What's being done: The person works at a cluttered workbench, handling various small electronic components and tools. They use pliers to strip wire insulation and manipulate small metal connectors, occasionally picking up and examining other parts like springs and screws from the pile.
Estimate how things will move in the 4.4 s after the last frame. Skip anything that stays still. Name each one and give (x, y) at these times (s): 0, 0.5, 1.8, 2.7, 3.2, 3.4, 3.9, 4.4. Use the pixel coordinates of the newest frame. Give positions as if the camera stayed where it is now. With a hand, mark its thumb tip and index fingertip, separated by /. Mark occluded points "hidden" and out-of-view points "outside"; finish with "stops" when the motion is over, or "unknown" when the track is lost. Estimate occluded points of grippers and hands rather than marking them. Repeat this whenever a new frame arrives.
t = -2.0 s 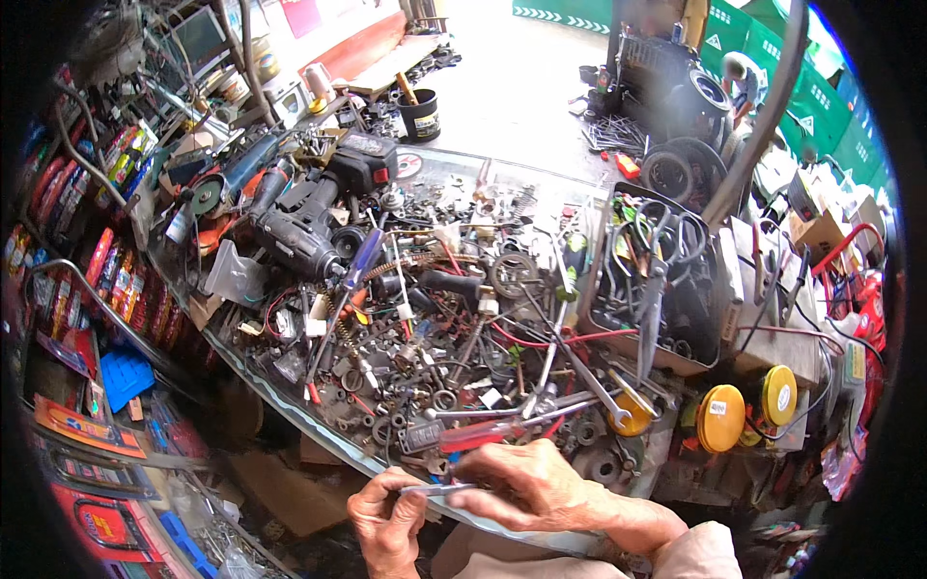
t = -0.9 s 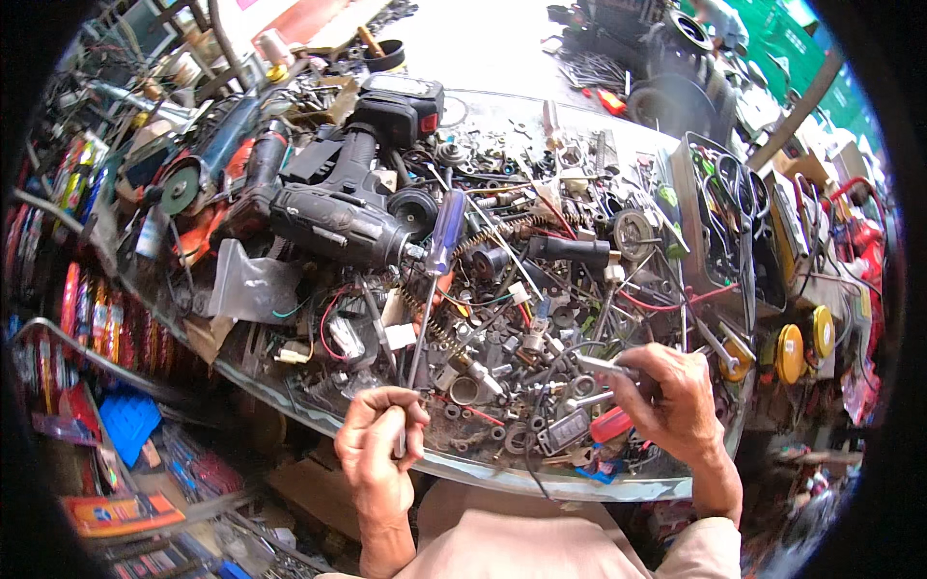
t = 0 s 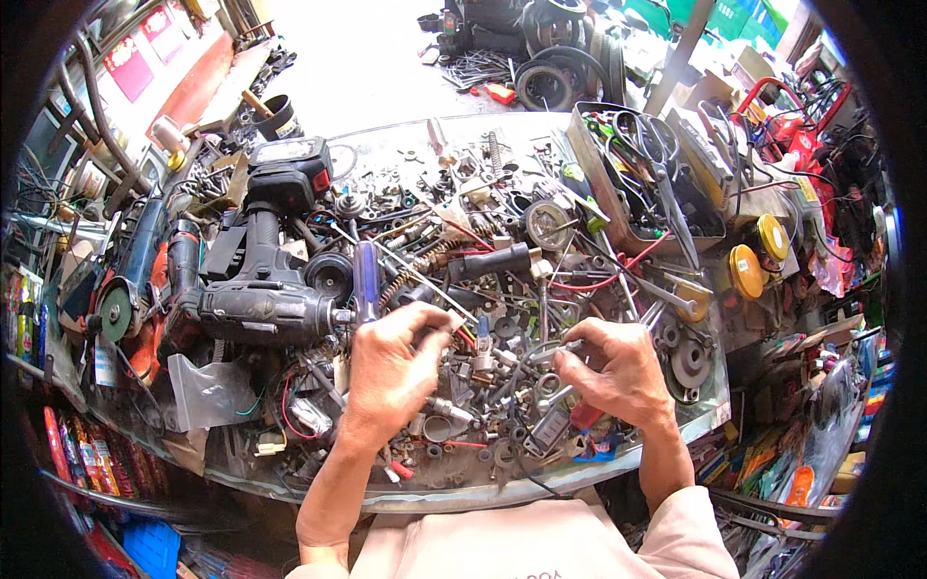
red-handled screwdriver: (591, 411) (591, 411) hidden (598, 384) (632, 377) (654, 346) (603, 273) (598, 269)
small metal connector sleeve: (385, 373) (383, 311) (403, 350) hidden hidden hidden (445, 405) (468, 389)
short silver metal rod: (555, 352) (578, 334) (520, 399) hidden hidden hidden hidden hidden
left hand: (445, 334)/(447, 323) (402, 323)/(391, 291) (398, 348)/(411, 335) (515, 421)/(531, 385) (464, 397)/(502, 362) (454, 401)/(484, 370) (463, 404)/(463, 372) (476, 399)/(467, 377)
right hand: (558, 357)/(567, 347) (592, 336)/(604, 312) (537, 429)/(527, 407) (583, 427)/(614, 353) (616, 406)/(639, 349) (631, 373)/(666, 319) (609, 329)/(633, 282) (570, 378)/(582, 366)

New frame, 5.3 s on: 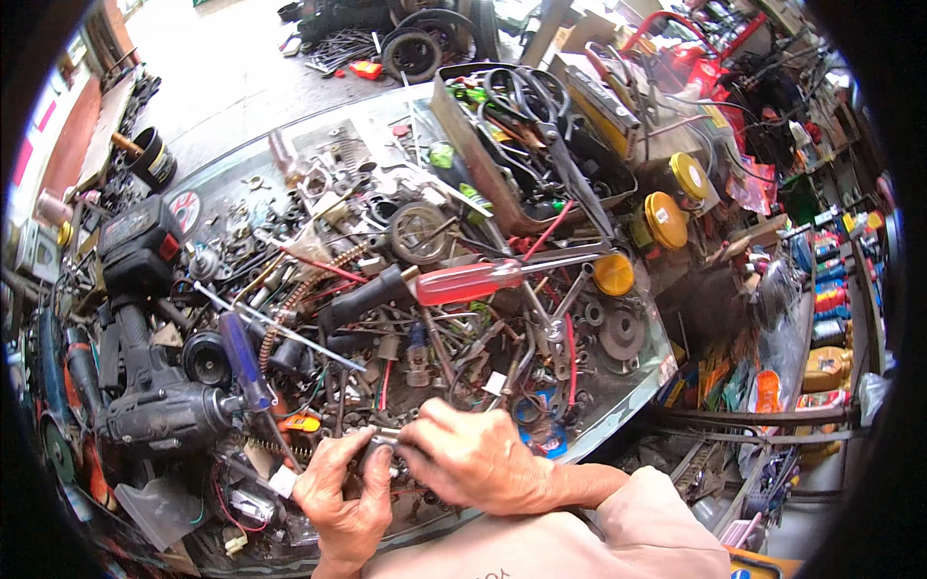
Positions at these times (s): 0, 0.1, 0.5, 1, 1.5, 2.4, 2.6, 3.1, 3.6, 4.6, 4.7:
red-handled screwdriver: (490, 278) (490, 278) (490, 278) (490, 278) (490, 278) (490, 278) (490, 278) (490, 278) (434, 314) (503, 295) (499, 308)
small metal connector sleeve: (369, 447) (366, 445) (365, 444) (348, 442) (356, 443) (367, 446) (367, 450) (372, 446) (364, 445) (378, 449) (378, 449)
left hand: (381, 452)/(366, 433) (378, 448)/(361, 430) (376, 447)/(366, 425) (360, 448)/(341, 429) (369, 449)/(353, 430) (376, 452)/(368, 432) (383, 451)/(373, 430) (386, 444)/(376, 426) (380, 443)/(372, 428) (391, 447)/(381, 430) (391, 448)/(381, 431)
right hand: (405, 454)/(411, 436) (419, 451)/(419, 425) (407, 442)/(412, 388) (510, 398)/(514, 369) (482, 389)/(486, 352) (416, 422)/(429, 403) (492, 347)/(524, 299) (442, 431)/(470, 364) (493, 319)/(484, 288) (533, 353)/(539, 346) (533, 359)/(539, 351)

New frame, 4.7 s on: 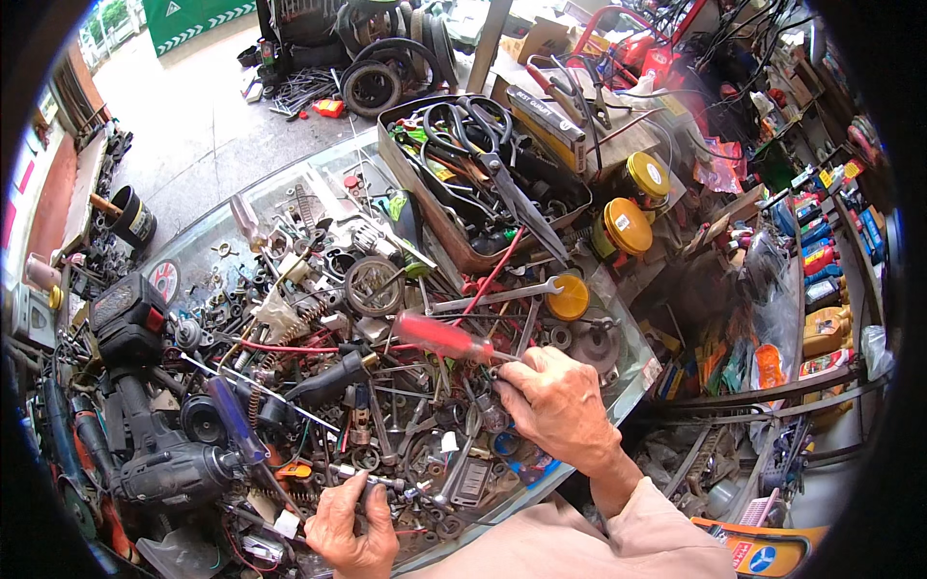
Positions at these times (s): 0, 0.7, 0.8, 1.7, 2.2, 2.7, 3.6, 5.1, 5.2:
red-handled screwdriver: (461, 345) (483, 283) (481, 280) (467, 304) (465, 325) stops
right hand: (504, 386)/(509, 378) (509, 327)/(512, 313) (506, 326)/(510, 313) (462, 345)/(478, 322) (380, 387)/(318, 346) (461, 465)/(423, 446) (395, 461)/(384, 442) (395, 431)/(380, 418) (410, 437)/(394, 427)

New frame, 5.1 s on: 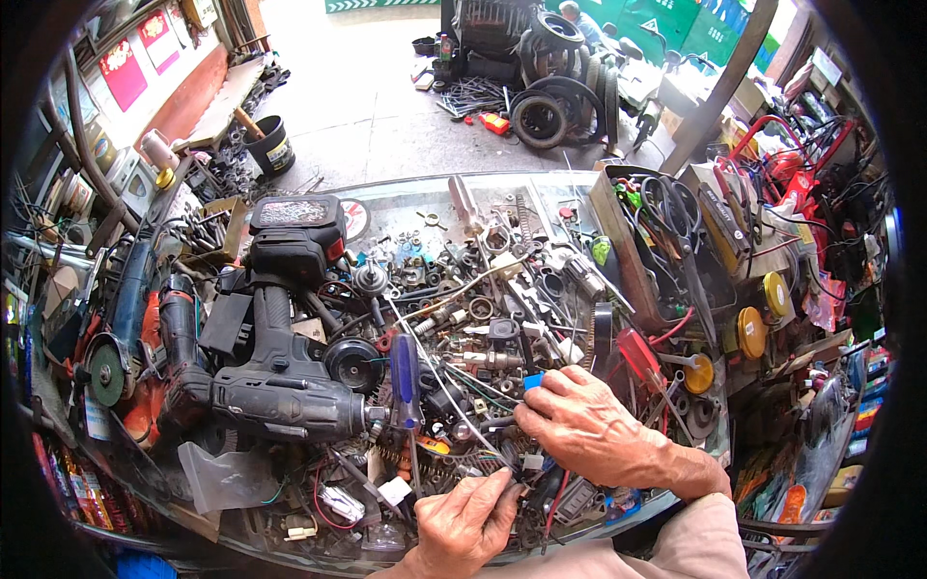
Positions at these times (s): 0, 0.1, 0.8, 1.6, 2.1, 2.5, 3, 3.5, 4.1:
blue-handled screwdriver: (407, 398) (407, 398) (387, 372) (399, 401) stops
left hand: (509, 485)/(510, 465) (508, 484)/(508, 464) (491, 491)/(488, 485) (507, 494)/(504, 485) stops
right hand: (543, 437)/(536, 422) (554, 446)/(547, 434) (444, 449)/(407, 394) (506, 388)/(506, 377) (463, 374)/(455, 370) (483, 378)/(483, 341) (482, 384)/(500, 325) (513, 394)/(527, 364) (525, 335)/(543, 315)

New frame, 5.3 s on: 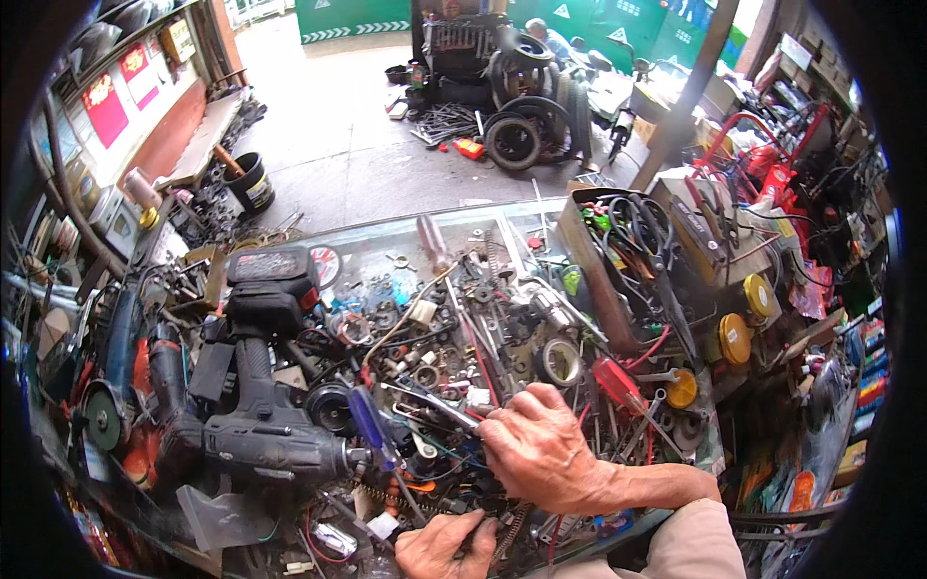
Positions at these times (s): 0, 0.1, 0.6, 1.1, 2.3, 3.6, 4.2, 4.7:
blue-handled screwdriver: (380, 441) (380, 441) (380, 441) (380, 441) (458, 459) hidden (463, 460) (463, 460)
silver locking pliers: (442, 407) (440, 394) (485, 342) stops
left hand: (483, 518)/(481, 510) (485, 515)/(482, 509) (501, 524)/(494, 517) (512, 533)/(503, 519) stops
right hand: (493, 447)/(488, 433) (492, 439)/(495, 425) (509, 376)/(510, 357) (463, 475)/(437, 437) (484, 432)/(461, 409) (427, 453)/(384, 430) (399, 408)/(366, 384) (453, 425)/(443, 413)

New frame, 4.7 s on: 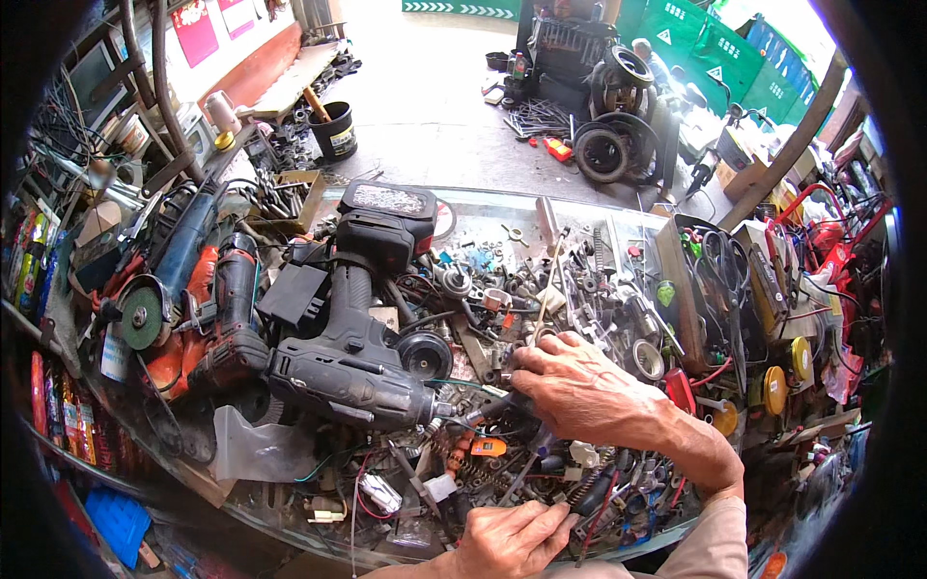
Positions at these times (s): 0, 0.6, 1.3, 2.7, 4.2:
red-handled screwdriver: (681, 395) (681, 395) (681, 395) (704, 409) (660, 413)
left hand: (564, 516)/(564, 508) (566, 512)/(565, 504) (571, 513)/(568, 503) (557, 512)/(564, 499) (624, 420)/(630, 400)
right hand: (537, 400)/(531, 386) (453, 328)/(446, 316) (464, 305)/(453, 263) (703, 442)/(713, 424) (639, 428)/(654, 403)

